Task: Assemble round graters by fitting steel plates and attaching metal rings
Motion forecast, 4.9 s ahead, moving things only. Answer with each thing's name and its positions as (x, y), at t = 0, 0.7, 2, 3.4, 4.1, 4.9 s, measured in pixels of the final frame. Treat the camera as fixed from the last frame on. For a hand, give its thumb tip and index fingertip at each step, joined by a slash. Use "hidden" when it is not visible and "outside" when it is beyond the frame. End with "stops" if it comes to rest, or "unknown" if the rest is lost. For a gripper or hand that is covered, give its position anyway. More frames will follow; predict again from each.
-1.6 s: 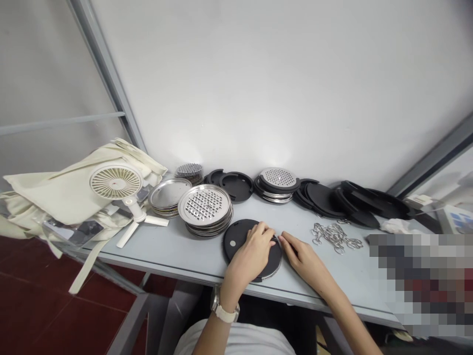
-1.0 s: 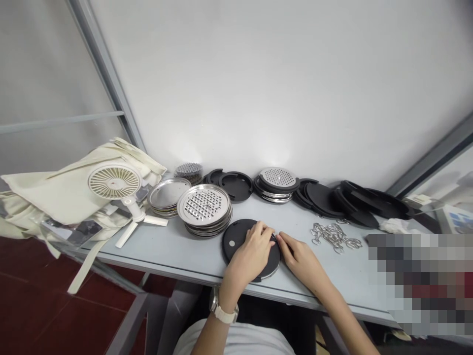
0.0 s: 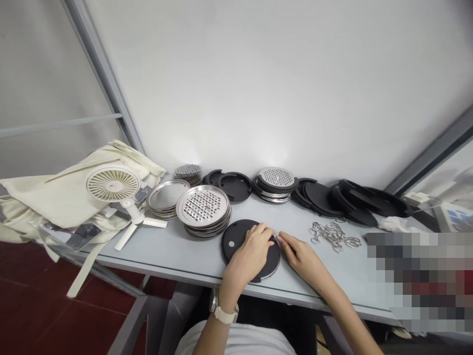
left hand: (273, 241)/(279, 241) (273, 242)/(284, 232) (271, 242)/(285, 229) (273, 242)/(289, 236) (275, 243)/(286, 238) (274, 242)/(283, 236)
right hand: (280, 239)/(278, 248) (279, 240)/(272, 239) (279, 239)/(278, 251) (280, 240)/(278, 251) (279, 239)/(277, 252) (280, 239)/(280, 248)

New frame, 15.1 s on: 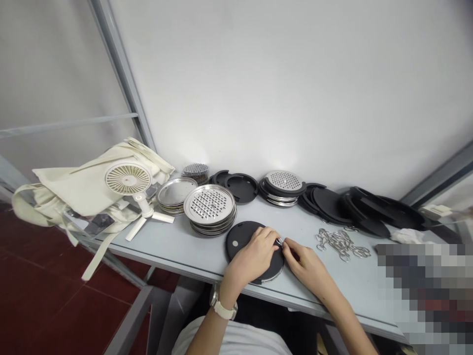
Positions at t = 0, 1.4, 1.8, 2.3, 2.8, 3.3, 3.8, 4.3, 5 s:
left hand: (278, 246)/(286, 242) (277, 246)/(293, 237) (276, 246)/(295, 238) (277, 247)/(296, 233) (275, 246)/(295, 233) (276, 247)/(295, 235) (276, 247)/(294, 235) (277, 246)/(285, 240) (278, 246)/(286, 241)

